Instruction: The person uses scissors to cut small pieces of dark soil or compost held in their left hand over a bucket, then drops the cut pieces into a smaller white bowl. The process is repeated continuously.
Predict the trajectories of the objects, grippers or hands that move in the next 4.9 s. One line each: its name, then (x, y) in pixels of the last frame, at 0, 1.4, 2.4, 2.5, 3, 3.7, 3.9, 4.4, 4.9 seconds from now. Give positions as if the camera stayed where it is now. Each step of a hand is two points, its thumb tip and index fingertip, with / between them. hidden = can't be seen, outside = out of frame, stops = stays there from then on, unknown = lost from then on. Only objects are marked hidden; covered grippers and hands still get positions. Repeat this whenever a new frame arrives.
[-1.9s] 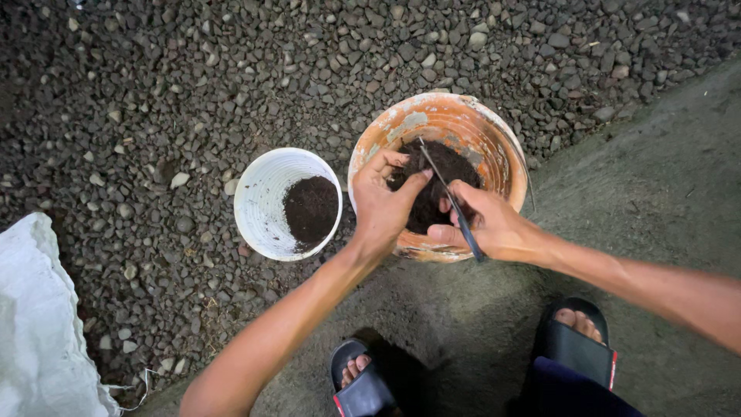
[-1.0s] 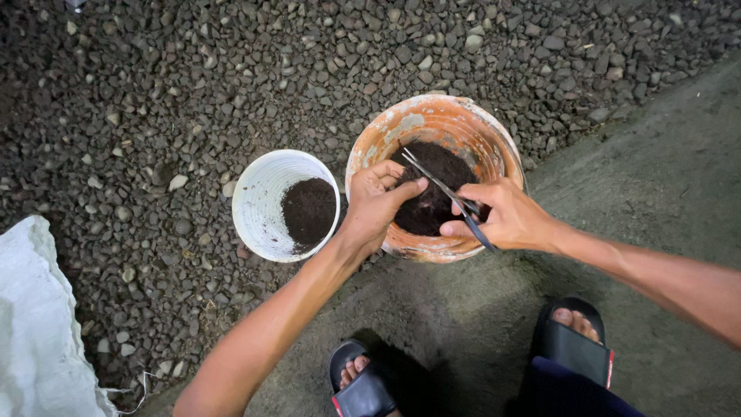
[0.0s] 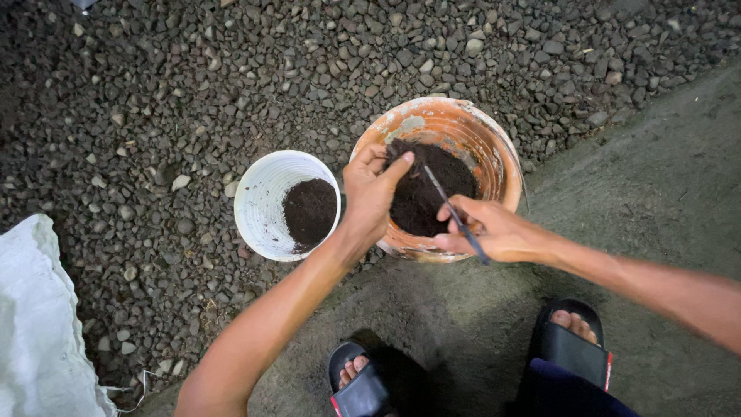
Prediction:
black-handled scissors: (449, 206) (453, 200) (440, 203) (441, 202) (445, 206) (446, 196) (439, 206) (444, 201) (463, 185)
clump of dark fibrous soil: (399, 155) (413, 182) (401, 175) (402, 174) hidden hidden hidden hidden hidden
left hand: (410, 158)/(401, 155) (407, 186)/(409, 173) (412, 181)/(397, 164) (412, 181)/(398, 166) (402, 170)/(397, 166) (400, 163)/(391, 160) (399, 162)/(390, 160) (409, 172)/(396, 167) (366, 174)/(374, 158)
right hand: (439, 245)/(444, 226) (441, 226)/(465, 226) (428, 227)/(453, 226) (430, 227)/(457, 226) (428, 226)/(444, 227) (425, 212)/(439, 210) (419, 224)/(432, 218) (429, 224)/(456, 225) (451, 211)/(462, 194)

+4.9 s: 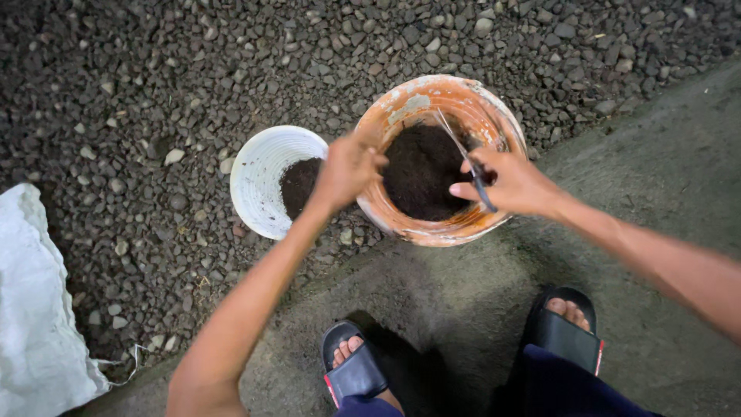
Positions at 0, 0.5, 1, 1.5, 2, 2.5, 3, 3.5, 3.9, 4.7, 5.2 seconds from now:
black-handled scissors: (471, 166) (459, 169) (450, 202) (447, 191) (439, 195) (485, 177) (509, 181) (509, 175) (479, 196) (465, 195) (478, 196)
clump of dark fibrous soil: hidden hidden hidden hidden hidden hidden (306, 185) (295, 177) (292, 158) (415, 164) (418, 165)
left hand: (372, 151)/(380, 135) (329, 220)/(319, 178) (325, 215)/(317, 176) (324, 211)/(313, 172) (321, 210)/(311, 171) (316, 201)/(315, 179) (311, 196)/(306, 175) (304, 184)/(295, 166) (296, 167)/(292, 148) (432, 170)/(426, 153) (432, 176)/(429, 158)
right hand: (458, 192)/(470, 176) (480, 178)/(456, 153) (460, 227)/(455, 198) (462, 217)/(460, 189) (450, 221)/(450, 194) (494, 215)/(505, 190) (512, 220)/(536, 201) (510, 214)/(525, 190) (484, 234)/(488, 207) (444, 215)/(464, 221) (461, 222)/(480, 223)

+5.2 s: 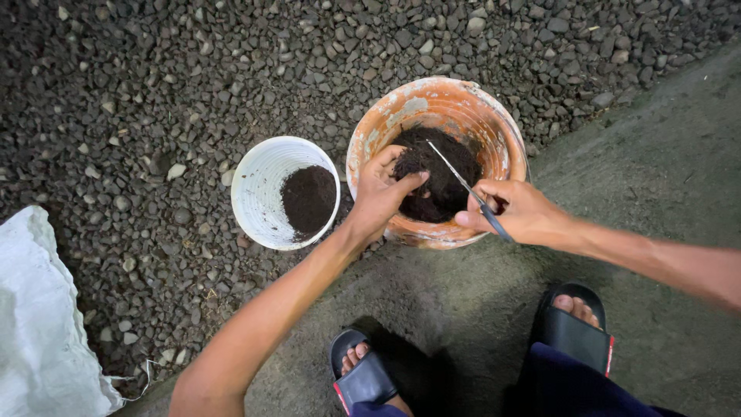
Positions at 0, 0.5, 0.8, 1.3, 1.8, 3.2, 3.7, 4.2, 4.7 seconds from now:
black-handled scissors: (472, 193) (474, 194) (474, 194) (483, 194) (460, 188) (472, 180) (460, 179) (479, 174) (451, 173)
left hand: (426, 175)/(422, 158) (432, 183)/(434, 166) (431, 180)/(432, 163) (422, 170)/(423, 153) (437, 172)/(425, 161) (423, 173)/(414, 166) (435, 183)/(428, 175) (429, 173)/(417, 167) (437, 176)/(423, 165)
right hand: (457, 220)/(477, 220) (458, 215)/(485, 223) (458, 217)/(485, 223) (466, 214)/(479, 222) (439, 221)/(460, 207) (462, 223)/(481, 195) (459, 221)/(487, 194) (468, 210)/(493, 196) (443, 218)/(472, 183)

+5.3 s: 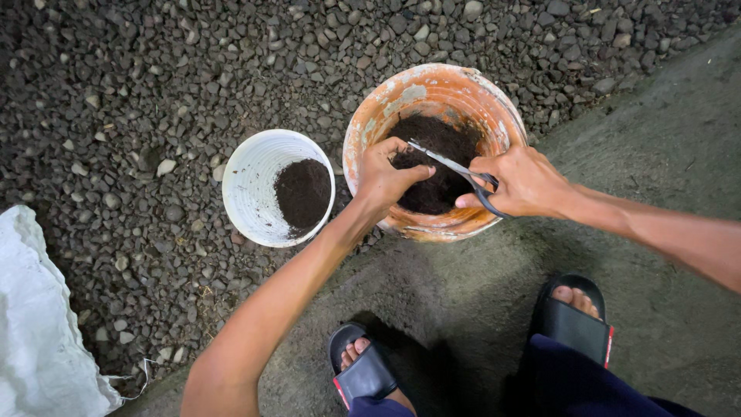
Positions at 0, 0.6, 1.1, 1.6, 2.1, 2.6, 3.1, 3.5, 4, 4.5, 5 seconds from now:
black-handled scissors: (463, 171) (475, 174) (460, 169) (475, 169) (452, 182) (447, 175) (450, 177) (445, 173) (450, 178) (439, 179) (437, 175)
clump of dark fibrous soil: (409, 160) (402, 155) (406, 157) (403, 148) (406, 153) (400, 156) (400, 159) (405, 162) (392, 149) (395, 152) (387, 151)
left hand: (431, 169)/(419, 159) (422, 161)/(418, 147) (426, 159)/(425, 153) (415, 151)/(418, 139) (421, 152)/(419, 138) (414, 152)/(408, 147) (415, 159)/(411, 153) (421, 167)/(418, 159) (407, 149)/(405, 139) (412, 151)/(408, 144) (407, 148)/(405, 144)
right hand: (460, 206)/(492, 186) (466, 204)/(503, 191) (451, 201)/(483, 192) (460, 198)/(480, 197) (429, 201)/(442, 199) (433, 200)/(463, 200) (440, 202)/(465, 198) (432, 202)/(459, 194) (432, 199)/(453, 196) (419, 201)/(437, 194) (425, 200)/(448, 196)

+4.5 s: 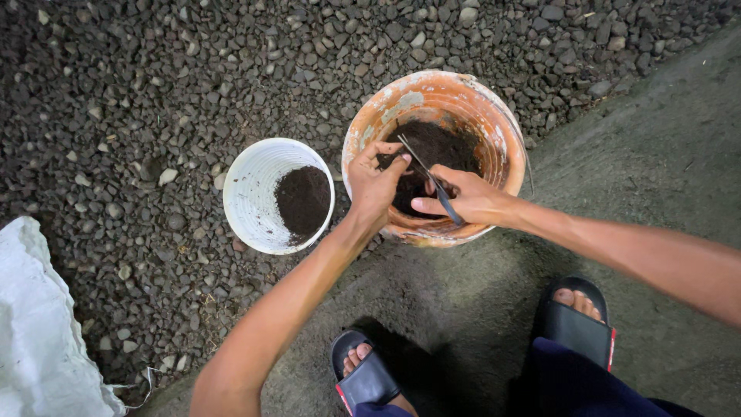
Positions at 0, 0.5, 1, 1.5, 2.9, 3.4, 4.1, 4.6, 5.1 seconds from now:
left hand: (408, 157)/(403, 149) (403, 153)/(400, 150) (406, 160)/(401, 160) (412, 165)/(408, 161) (403, 153)/(399, 149) (406, 154)/(402, 149) (395, 159)/(402, 151) (326, 153)/(336, 149) (320, 233)/(294, 169)
right hand: (416, 206)/(433, 198) (421, 205)/(444, 200) (425, 205)/(446, 200) (431, 201)/(448, 195) (414, 203)/(439, 193) (420, 202)/(441, 187) (428, 212)/(438, 190) (435, 213)/(445, 185) (433, 222)/(444, 197)

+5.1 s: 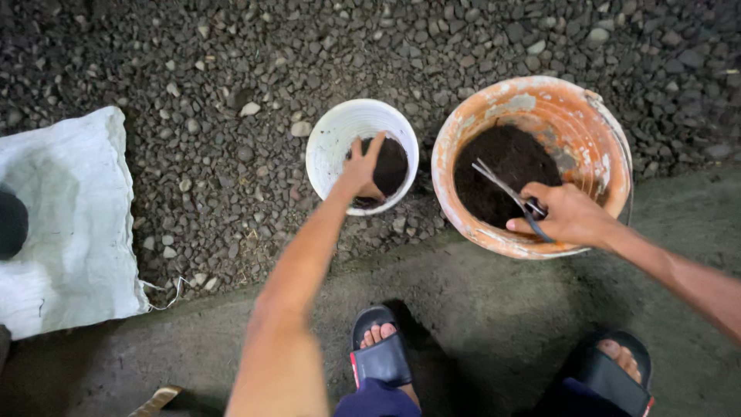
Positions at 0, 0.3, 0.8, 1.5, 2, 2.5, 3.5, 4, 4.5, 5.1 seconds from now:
black-handled scissors: (518, 199) (511, 202) (511, 200) (514, 202) (508, 204) (509, 204) (532, 195) (531, 205) (531, 189) (537, 193)
small white bucket: (362, 156) (362, 156) (361, 157) (393, 207) (388, 207) stops
clump of dark fibrous soil: hidden hidden hidden hidden hidden (401, 178) (395, 173) (463, 135) (498, 150) (499, 168)
left hand: (382, 201)/(381, 133) (384, 194)/(378, 145) (400, 176)/(390, 147) (433, 242)/(427, 213) (424, 239)/(419, 214) (406, 193)/(401, 174) (405, 185)/(408, 179) (474, 136)/(480, 135) (516, 148)/(514, 143) (512, 166)/(511, 165)
right hand: (510, 228)/(528, 207) (508, 230)/(517, 205) (506, 228)/(521, 208) (509, 229)/(521, 207) (504, 232)/(516, 209) (505, 231)/(515, 209) (514, 214)/(523, 204) (507, 224)/(516, 212) (505, 203)/(517, 205) (513, 219)/(533, 209)

